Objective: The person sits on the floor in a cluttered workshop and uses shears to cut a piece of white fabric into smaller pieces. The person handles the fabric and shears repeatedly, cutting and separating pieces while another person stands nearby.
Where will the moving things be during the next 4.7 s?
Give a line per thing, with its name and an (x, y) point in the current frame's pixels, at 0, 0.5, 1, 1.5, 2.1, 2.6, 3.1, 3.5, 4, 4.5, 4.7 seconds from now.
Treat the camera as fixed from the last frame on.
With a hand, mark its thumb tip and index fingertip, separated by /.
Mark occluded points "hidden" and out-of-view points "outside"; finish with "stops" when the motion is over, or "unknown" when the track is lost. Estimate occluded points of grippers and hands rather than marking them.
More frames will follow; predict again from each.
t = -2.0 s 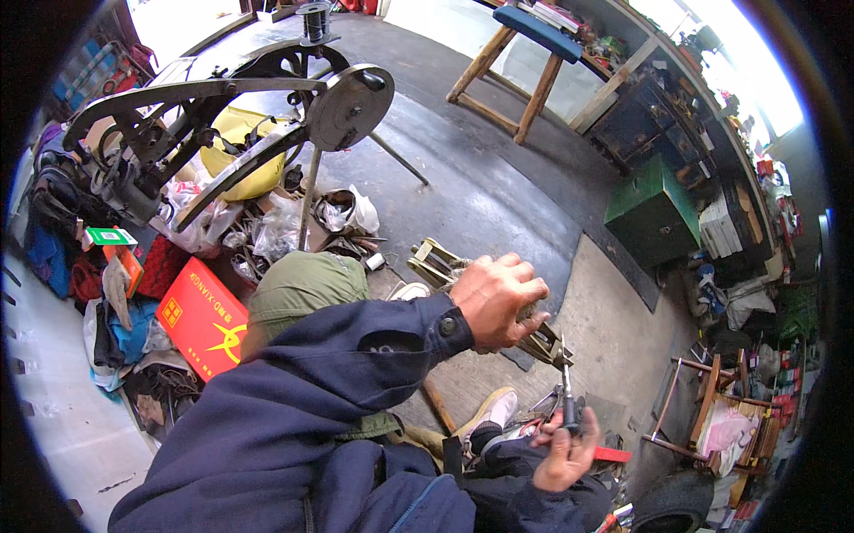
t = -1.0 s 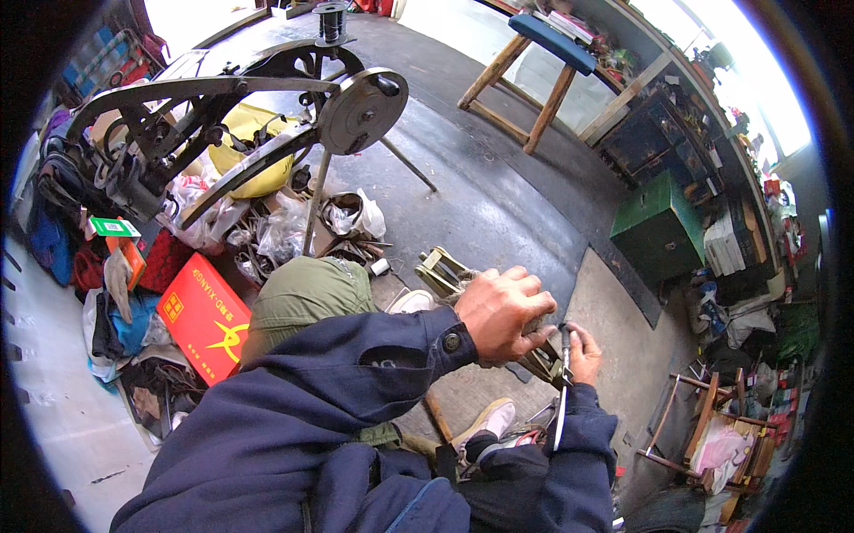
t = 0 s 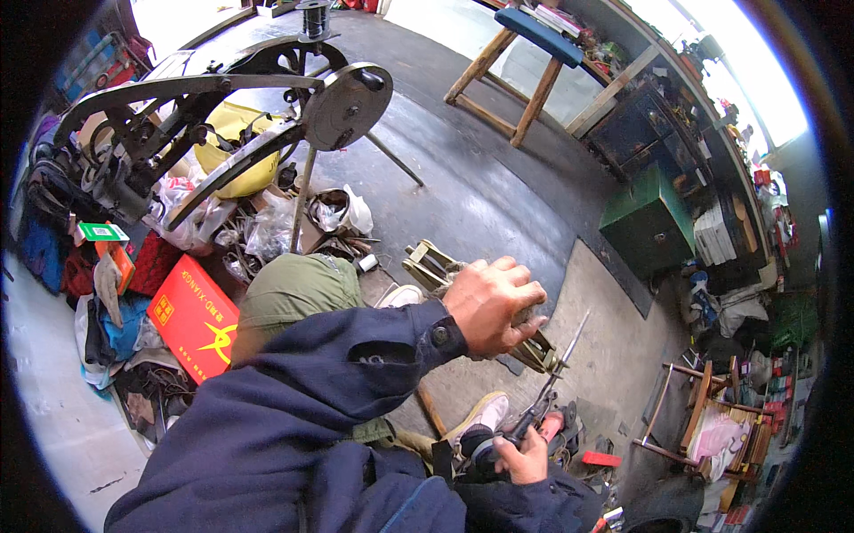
black-handled screwdriver: (546, 390) (591, 365) (581, 347) (585, 370) (583, 371) (586, 364) (585, 364) (588, 364) (588, 364) (594, 362) (592, 357)
metal scissor jack: (520, 348) (527, 336) (532, 335) (521, 342) (525, 343) (525, 342) (523, 343) (522, 342) (524, 341) (529, 342) (526, 335)
right hand: (497, 441)/(505, 431) (608, 373)/(619, 375) (624, 316)/(623, 299) (617, 360)/(608, 363) (598, 366)/(601, 364) (606, 349)/(608, 353) (608, 345)/(611, 344) (609, 340)/(609, 346) (611, 343)/(613, 342) (615, 340)/(617, 332) (608, 339)/(614, 330)

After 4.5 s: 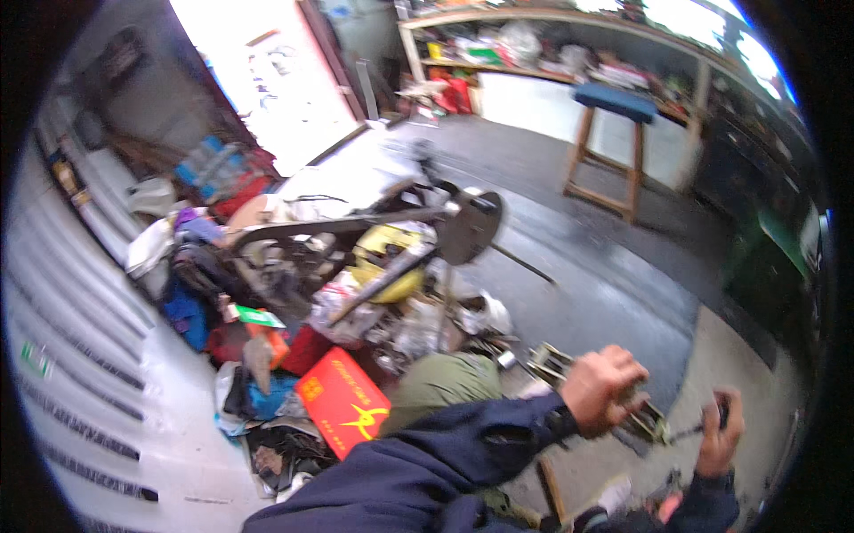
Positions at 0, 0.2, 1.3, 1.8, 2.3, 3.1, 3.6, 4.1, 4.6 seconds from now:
black-handled screwdriver: (694, 429) (690, 424) (684, 435) (678, 429) (678, 428) (665, 456) (652, 457) (657, 461) (684, 455)
right hand: (712, 403)/(716, 396) (704, 404)/(712, 394) (710, 410)/(709, 402) (718, 379)/(715, 371) (720, 373)/(716, 366) (670, 402)/(660, 400) (635, 453)/(613, 465) (626, 497)/(609, 500) (679, 473)/(687, 470)

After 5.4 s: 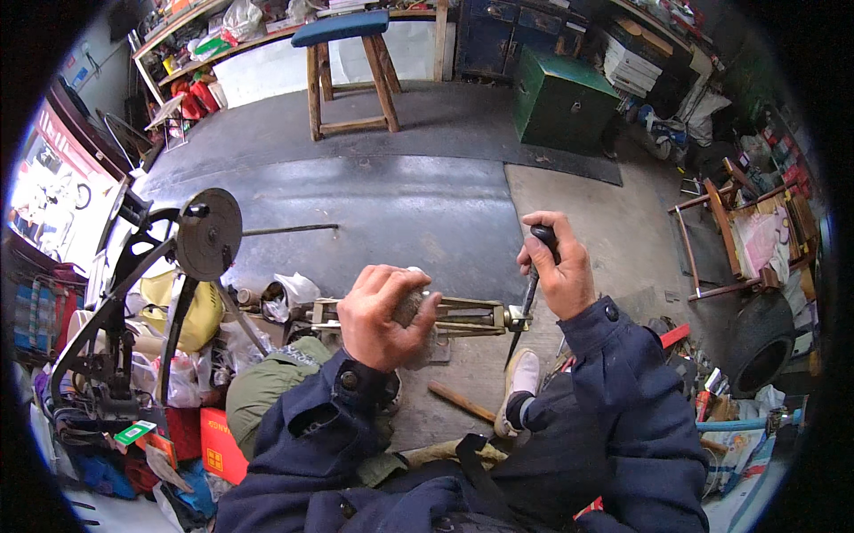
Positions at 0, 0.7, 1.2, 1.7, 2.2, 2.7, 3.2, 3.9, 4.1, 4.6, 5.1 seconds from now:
black-handled screwdriver: (530, 293) (525, 306) (536, 326) (535, 338) (554, 312) (536, 289) (557, 305) (533, 319) (530, 321) (546, 346) (546, 275)
metal scissor jack: (447, 317) (450, 322) (447, 332) (448, 330) (450, 329) (448, 331) (454, 337) (452, 330) stops
grey-brown rag: (411, 308) (422, 314) (422, 306) (423, 301) (426, 302) (424, 306) (426, 302) (423, 300) (427, 297) (427, 298) (426, 304)
right hand: (533, 238)/(527, 225) (515, 252)/(515, 234) (513, 325)/(502, 330) (536, 389)/(519, 395) (576, 318)/(591, 306) (529, 227)/(523, 229) (521, 304)/(512, 307) (510, 343)/(504, 353) (513, 355)/(508, 369) (546, 387)/(546, 365) (560, 236)/(555, 220)

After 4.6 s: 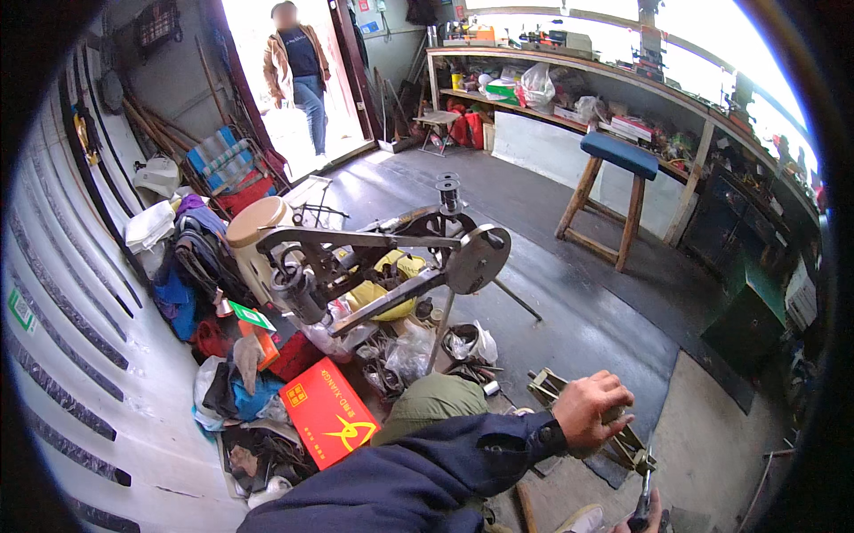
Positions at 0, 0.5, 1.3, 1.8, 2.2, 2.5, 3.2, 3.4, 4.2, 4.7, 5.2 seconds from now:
black-handled screwdriver: (645, 493) (675, 445) (653, 457) (655, 458) (656, 456) (656, 474) (666, 470) (674, 471) (737, 486) (704, 469) (707, 461)
right hand: (625, 521)/(633, 507) (701, 421)/(703, 410) (655, 439)/(655, 434) (645, 450)/(652, 440) (641, 461)/(652, 443) (634, 476)/(638, 467) (655, 463)/(647, 465) (673, 463)/(662, 464) (756, 477)/(748, 462) (701, 473)/(706, 459) (728, 463)/(718, 445)

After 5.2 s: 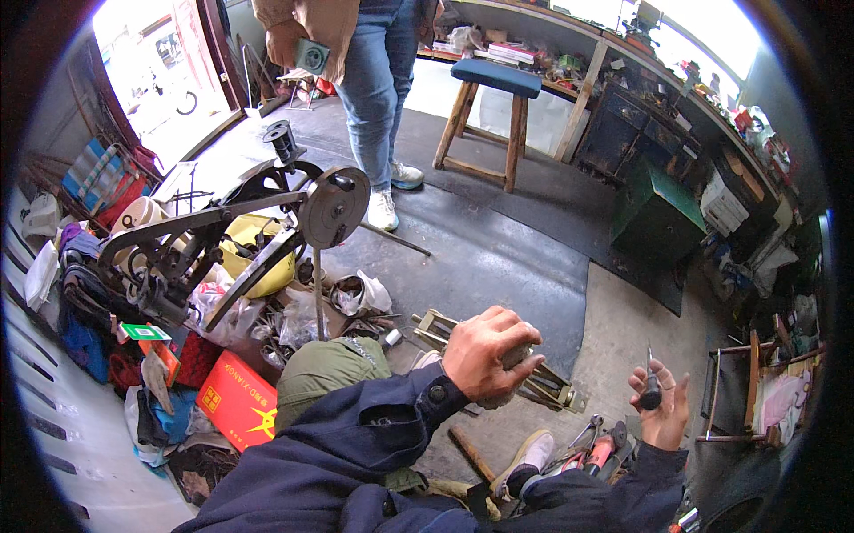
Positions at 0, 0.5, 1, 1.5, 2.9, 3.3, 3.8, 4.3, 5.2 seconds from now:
black-handled screwdriver: (651, 380) (690, 380) (679, 406) (669, 405) hidden hidden (537, 470) (527, 479) hidden
metal scissor jack: (531, 384) (530, 385) (531, 386) (528, 387) (527, 386) (526, 375) (529, 371) (520, 370) (532, 369)
grey-brown rag: (515, 356) (516, 356) (517, 357) (518, 356) (530, 345) (506, 348) (493, 361) (488, 359) (505, 350)
left hand: (536, 357)/(535, 339) (536, 358)/(535, 340) (537, 359)/(535, 339) (541, 361)/(536, 341) (547, 352)/(541, 331) (527, 350)/(526, 333) (508, 341)/(510, 325) (498, 336)/(499, 319) (518, 355)/(525, 333)
right hand: (678, 381)/(659, 362) (687, 392)/(689, 377) (676, 412)/(675, 409) (669, 407)/(666, 409) (608, 474)/(613, 467) (531, 479)/(540, 474) (520, 483)/(531, 482) (515, 488)/(531, 484) (530, 467)/(535, 461)

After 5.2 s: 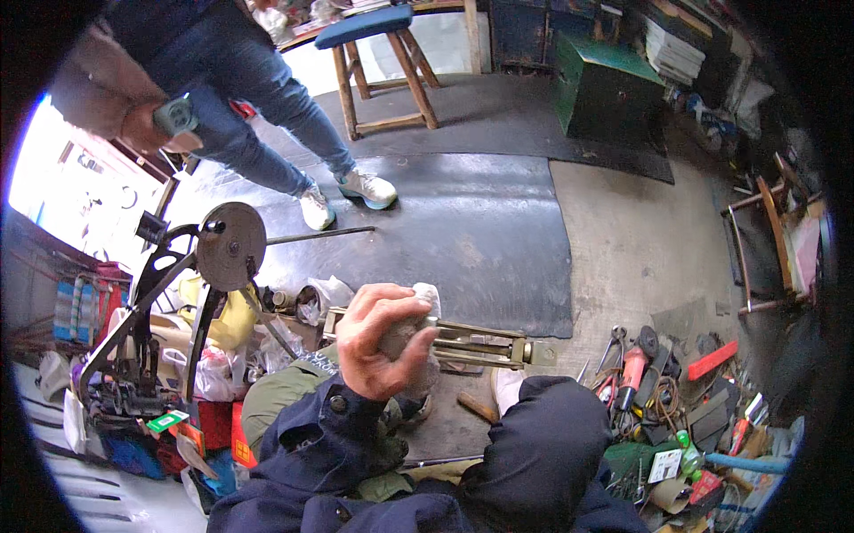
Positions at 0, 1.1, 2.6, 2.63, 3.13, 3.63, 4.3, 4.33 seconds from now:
metal scissor jack: (454, 344) (430, 331) (621, 316) (618, 322) (582, 371) (589, 363) stops
grey-brown rag: (407, 333) (399, 350) (278, 357) (280, 356) (288, 357) (274, 365) (288, 364) (293, 363)
left hand: (431, 331)/(424, 305) (405, 314)/(402, 293) (243, 318)/(247, 306) (245, 320)/(249, 307) (254, 305)/(265, 297) (240, 319)/(246, 303) (263, 320)/(263, 296) (269, 321)/(270, 298)
right hand: (566, 404)/(571, 395) (446, 350)/(434, 271) (612, 323)/(632, 323) (608, 334)/(627, 334) (571, 376)/(591, 380) (593, 337)/(607, 344) (596, 347)/(612, 348) (597, 347)/(613, 347)

